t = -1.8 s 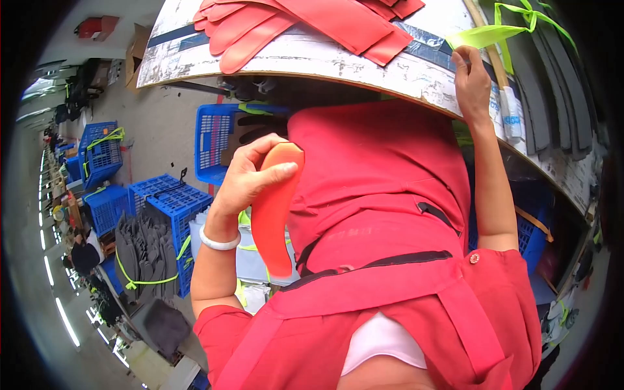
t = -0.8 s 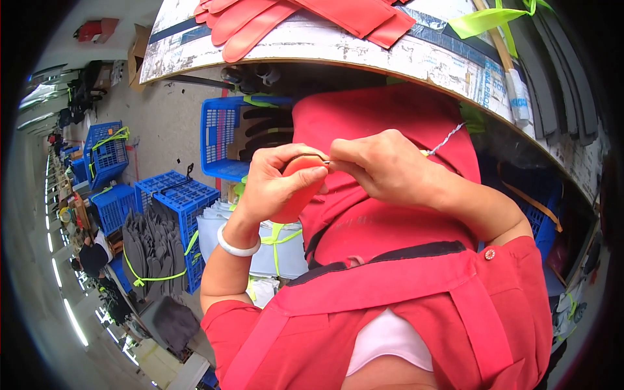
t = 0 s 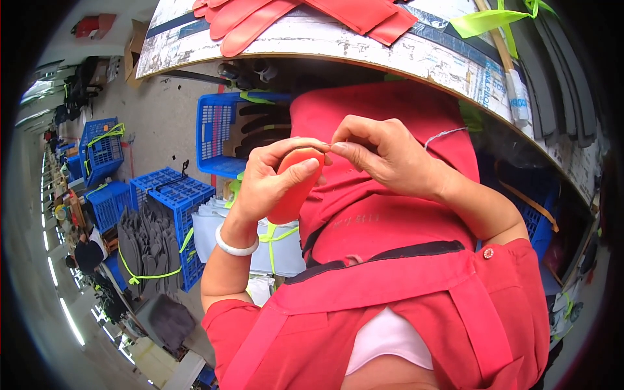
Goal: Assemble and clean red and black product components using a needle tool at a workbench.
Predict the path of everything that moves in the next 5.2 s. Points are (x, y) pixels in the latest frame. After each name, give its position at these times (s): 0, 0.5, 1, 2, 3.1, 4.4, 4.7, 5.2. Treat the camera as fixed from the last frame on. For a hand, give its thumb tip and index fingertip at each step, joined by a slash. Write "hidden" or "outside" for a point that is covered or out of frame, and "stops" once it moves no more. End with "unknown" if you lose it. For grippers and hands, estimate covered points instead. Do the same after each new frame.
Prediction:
red and black padded strap: (293, 187) (312, 175) (296, 185) (313, 197) stops
yellow-handled needle tool: (329, 147) (332, 166) (390, 114) (465, 52) (355, 142) (344, 151) (341, 155) (352, 146)
left hand: (317, 164)/(326, 150) (332, 176)/(336, 164) (319, 164)/(325, 152) (347, 170)/(346, 158) (340, 163)/(349, 150) (327, 152)/(334, 140) stops
right hand: (340, 147)/(339, 147) (342, 169)/(349, 163) (344, 148)/(348, 154) (348, 144)/(342, 133) (370, 150)/(361, 142) (358, 154)/(354, 156) (354, 155)/(351, 154) (370, 150)/(363, 153)

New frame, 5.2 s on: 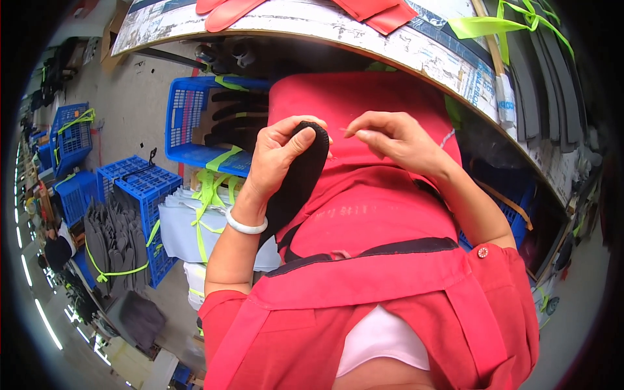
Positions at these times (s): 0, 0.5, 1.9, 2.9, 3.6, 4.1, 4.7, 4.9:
red and black padded strap: (297, 185) (299, 194) (249, 205) (289, 195) (218, 93) (211, 104) (206, 120) (208, 131)
yellow-handled needle tool: (344, 129) (342, 145) (361, 166) (466, 67) stops
left hand: (317, 135)/(324, 127) (335, 157)/(339, 147) (352, 176)/(356, 167) (335, 143)/(324, 97) (276, 133)/(281, 130) (274, 132)/(286, 126) (249, 108)/(260, 102) (261, 107)/(273, 98)
right hand: (360, 136)/(351, 140) (359, 150)/(357, 145) (377, 164)/(375, 157) (333, 127)/(332, 122) (285, 139)/(290, 138) (286, 137)/(294, 134) (292, 117)/(288, 111) (299, 113)/(292, 107)

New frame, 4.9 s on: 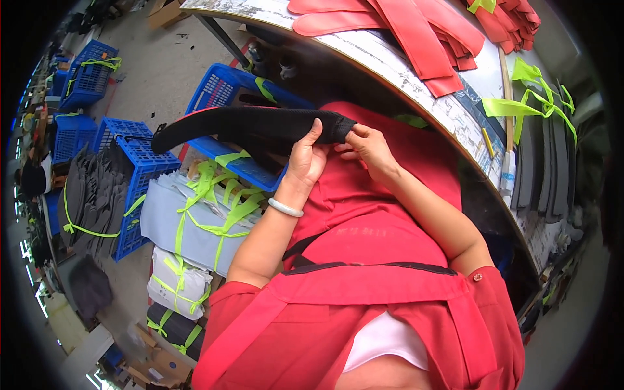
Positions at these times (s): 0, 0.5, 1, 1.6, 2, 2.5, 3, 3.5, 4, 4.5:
red and black padded strap: (253, 121) (263, 115) (279, 120) (288, 141) (278, 144) (262, 105) hidden hidden hidden hidden
red and black fabric sleeve: (408, 27) (408, 27) (408, 27) (408, 27) (408, 27) (408, 27) (408, 27) (391, 2) (425, 46) (396, 115)
left hand: (312, 119)/(324, 116) (297, 115)/(315, 112) (259, 114)/(277, 109) (211, 124)/(220, 121) (206, 132)/(216, 128) (317, 144)/(318, 137) (284, 143)/(292, 149) (283, 152)/(286, 148) (348, 54)/(382, 67) (335, 39)/(349, 41)
right hand: (343, 137)/(337, 130) (345, 139)/(337, 135) (361, 136)/(357, 139) (358, 151)/(352, 138) (352, 154)/(345, 151) (324, 146)/(326, 132) (328, 140)/(325, 141) (415, 65)/(437, 42) (436, 127)/(429, 113) (516, 175)/(531, 168)

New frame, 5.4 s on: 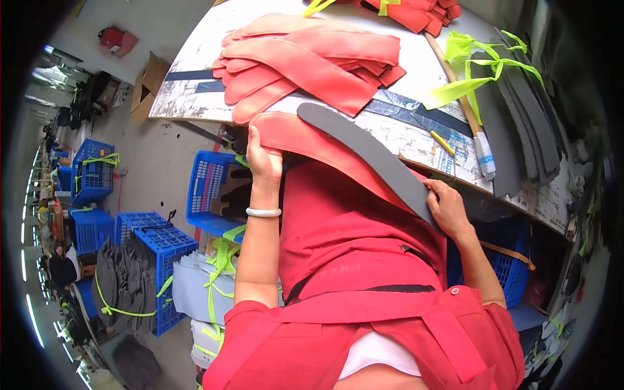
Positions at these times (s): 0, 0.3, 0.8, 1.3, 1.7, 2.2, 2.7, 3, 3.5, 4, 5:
red and black fabric sleeve: (331, 151) (343, 176) (302, 147) (273, 154) (275, 159) (349, 164) (348, 175) (352, 179) (383, 176) (337, 166) (260, 172)
gray foam strip: (371, 153) (367, 164) (315, 178) (299, 183) (297, 183) (312, 197) (323, 213) (349, 222) (410, 216) (398, 214) (350, 218)
left hand: (248, 126)/(262, 115) (248, 143)/(259, 131) (261, 164)/(274, 155) (245, 182)/(267, 165) (257, 184)/(277, 168) (256, 182)/(276, 178) (293, 199)/(300, 192) (295, 204)/(303, 196) (297, 213)/(299, 216) (305, 190)/(304, 187) (286, 156)/(304, 143)
right hand: (433, 192)/(428, 183) (437, 186)/(430, 176) (305, 178)/(306, 159) (284, 177)/(290, 162) (284, 177)/(299, 160) (290, 191)/(299, 185) (292, 208)/(303, 203) (294, 213)/(301, 208) (326, 177)/(326, 175) (313, 197)/(319, 194) (298, 156)/(289, 115)

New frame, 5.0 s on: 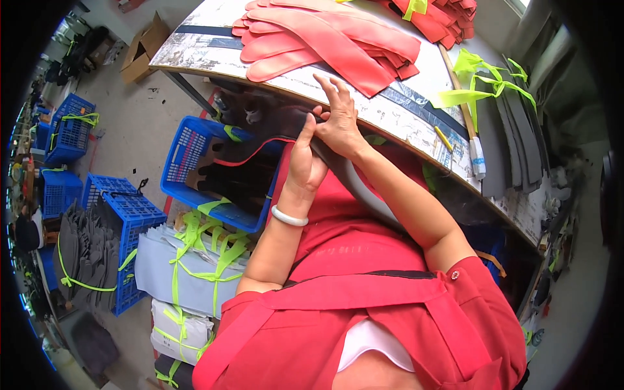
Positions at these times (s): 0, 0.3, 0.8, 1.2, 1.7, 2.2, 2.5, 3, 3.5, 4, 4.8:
red and black fabric sleeve: (273, 129) (288, 142) (280, 137) (278, 140) (271, 131) (275, 132) (273, 132) (280, 130) (282, 131) stops
gray foam strip: (359, 190) (357, 192) (376, 211) (371, 209) (377, 214) (370, 210) (369, 209) (370, 210) (364, 208) (320, 170) (323, 170)
left hand: (306, 117)/(324, 109) (309, 126)/(321, 125) (307, 124)/(322, 125) (310, 132)/(312, 131) (313, 136)/(320, 135) (308, 132)/(323, 134) (314, 140)/(315, 136) (312, 136)/(316, 137) (312, 133)/(322, 134) (309, 133)/(317, 131) (315, 135)/(321, 134)
right hand: (314, 121)/(318, 78) (320, 135)/(317, 101) (331, 173)/(315, 152) (321, 171)/(313, 161) (331, 184)/(320, 169) (332, 181)/(319, 163) (325, 176)/(315, 163) (332, 180)/(325, 170) (329, 178)/(321, 164) (326, 176)/(314, 156) (330, 179)/(319, 162)

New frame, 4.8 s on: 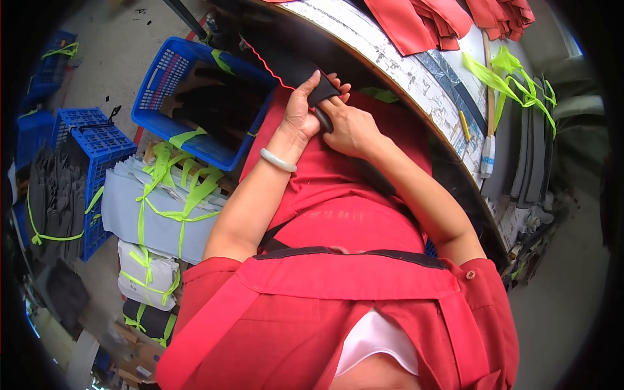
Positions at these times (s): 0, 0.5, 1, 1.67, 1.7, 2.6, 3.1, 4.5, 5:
red and black fabric sleeve: (290, 64) (291, 61) (288, 66) (296, 65) (296, 67) (303, 67) (304, 78) stops
gray foam strip: (325, 119) (326, 120) (323, 122) (322, 121) (325, 126) (320, 118) (321, 124) (307, 115) (304, 115)
left hand: (324, 76)/(332, 76) (323, 74)/(331, 74) (318, 73)/(324, 75) (319, 73)/(326, 76) (318, 73)/(326, 77) (324, 74)/(332, 79) (320, 75)/(325, 78) (308, 76)/(321, 74) (312, 82)/(322, 77)

